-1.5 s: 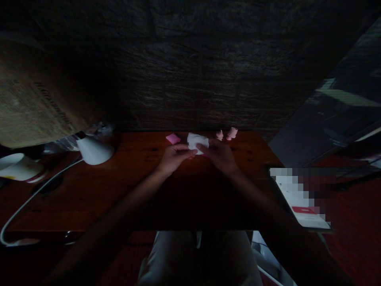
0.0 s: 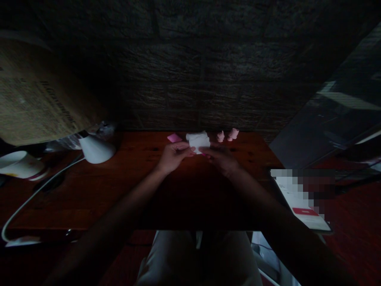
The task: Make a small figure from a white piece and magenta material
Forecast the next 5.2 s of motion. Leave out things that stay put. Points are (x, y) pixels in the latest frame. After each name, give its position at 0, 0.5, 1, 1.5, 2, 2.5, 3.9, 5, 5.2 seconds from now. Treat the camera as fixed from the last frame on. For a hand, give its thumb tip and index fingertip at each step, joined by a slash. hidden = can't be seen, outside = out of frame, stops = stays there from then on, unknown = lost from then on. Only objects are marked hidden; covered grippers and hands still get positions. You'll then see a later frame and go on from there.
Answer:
left hand: (197, 150)/(195, 149) (203, 156)/(199, 150) (198, 150)/(194, 151) (203, 155)/(199, 150) (203, 156)/(199, 149) (203, 154)/(199, 152) (197, 146)/(194, 151) (198, 152)/(195, 147) (198, 151)/(196, 150)
right hand: (198, 150)/(201, 147) (198, 147)/(201, 150) (198, 148)/(196, 148) (198, 145)/(198, 147) (199, 145)/(199, 148) (198, 146)/(198, 150) (197, 148)/(197, 149) (203, 143)/(204, 141) (203, 144)/(203, 141)

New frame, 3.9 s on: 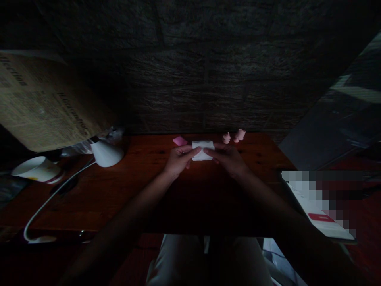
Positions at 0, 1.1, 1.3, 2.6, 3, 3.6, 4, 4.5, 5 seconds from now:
left hand: (203, 149)/(199, 153) (204, 154)/(201, 150) (204, 154)/(201, 152) (203, 152)/(199, 144) (206, 156)/(203, 151) (200, 144)/(198, 148) (208, 157)/(204, 150) (206, 152)/(201, 151) (200, 149)/(199, 143)
right hand: (202, 150)/(203, 151) (209, 145)/(210, 143) (209, 146)/(208, 144) (206, 147)/(206, 145) (205, 149)/(205, 149) (202, 151)/(203, 151) (203, 151)/(203, 152) (205, 147)/(206, 152) (210, 142)/(211, 143)

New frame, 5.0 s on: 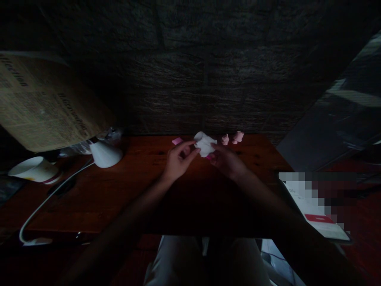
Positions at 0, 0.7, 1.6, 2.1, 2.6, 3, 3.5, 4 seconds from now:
left hand: (199, 150)/(197, 144) (200, 153)/(199, 153) (203, 153)/(202, 155) (208, 158)/(203, 160) (209, 157)/(204, 159) (205, 150)/(200, 159) (203, 149)/(196, 160) (199, 148)/(197, 156)
right hand: (209, 144)/(210, 144) (208, 143)/(209, 148) (208, 141)/(208, 148) (205, 144)/(207, 154) (206, 143)/(211, 154) (204, 145)/(207, 152) stops

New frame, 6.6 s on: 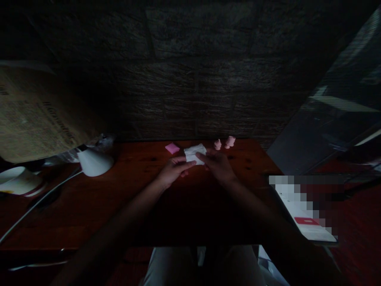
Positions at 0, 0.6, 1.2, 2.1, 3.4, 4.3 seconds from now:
left hand: (197, 164)/(195, 163) (189, 152)/(186, 157) (189, 152)/(185, 156) (194, 155)/(190, 154) (196, 160)/(193, 154) (200, 164)/(197, 158)
right hand: (194, 153)/(197, 156) (194, 152)/(194, 159) (200, 148)/(199, 149) (198, 151)/(198, 149) (196, 154)/(196, 153) (197, 150)/(197, 157)

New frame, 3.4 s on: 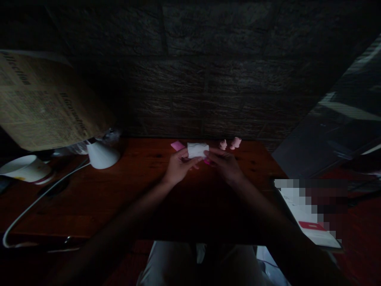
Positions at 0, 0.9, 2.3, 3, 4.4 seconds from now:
white tissue piece: (198, 150) (198, 153) (197, 155) (203, 162) (191, 158)
left hand: (203, 159)/(200, 152) (207, 163)/(204, 157) (196, 148)/(191, 155) (195, 151)/(193, 151) (195, 148)/(196, 150)
right hand: (204, 153)/(203, 152) (206, 149)/(204, 156) (206, 149)/(203, 150) (206, 158)/(205, 163) (203, 154)/(201, 153)

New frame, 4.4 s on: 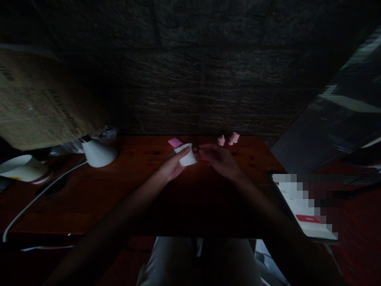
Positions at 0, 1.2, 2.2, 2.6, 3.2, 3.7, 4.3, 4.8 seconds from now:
white tissue piece: (187, 155) (199, 156) (199, 159) (199, 159) (197, 161) (196, 162) (197, 162) (199, 166)
magenta material sheet: hidden hidden (213, 157) (209, 142) (199, 151) (198, 153) (197, 153) (200, 154)
left hand: (191, 145)/(192, 146) (192, 148)/(187, 146) (202, 172)/(198, 147) (200, 172)/(200, 150) (204, 167)/(202, 156) (204, 167)/(204, 158) (204, 168)/(204, 160) (198, 168)/(189, 138)
right hand: (200, 151)/(197, 150) (203, 152)/(204, 155) (208, 161)/(206, 153) (208, 149)/(208, 143) (199, 157)/(193, 151) (198, 162)/(193, 154) (202, 153)/(206, 166) (208, 143)/(206, 149)

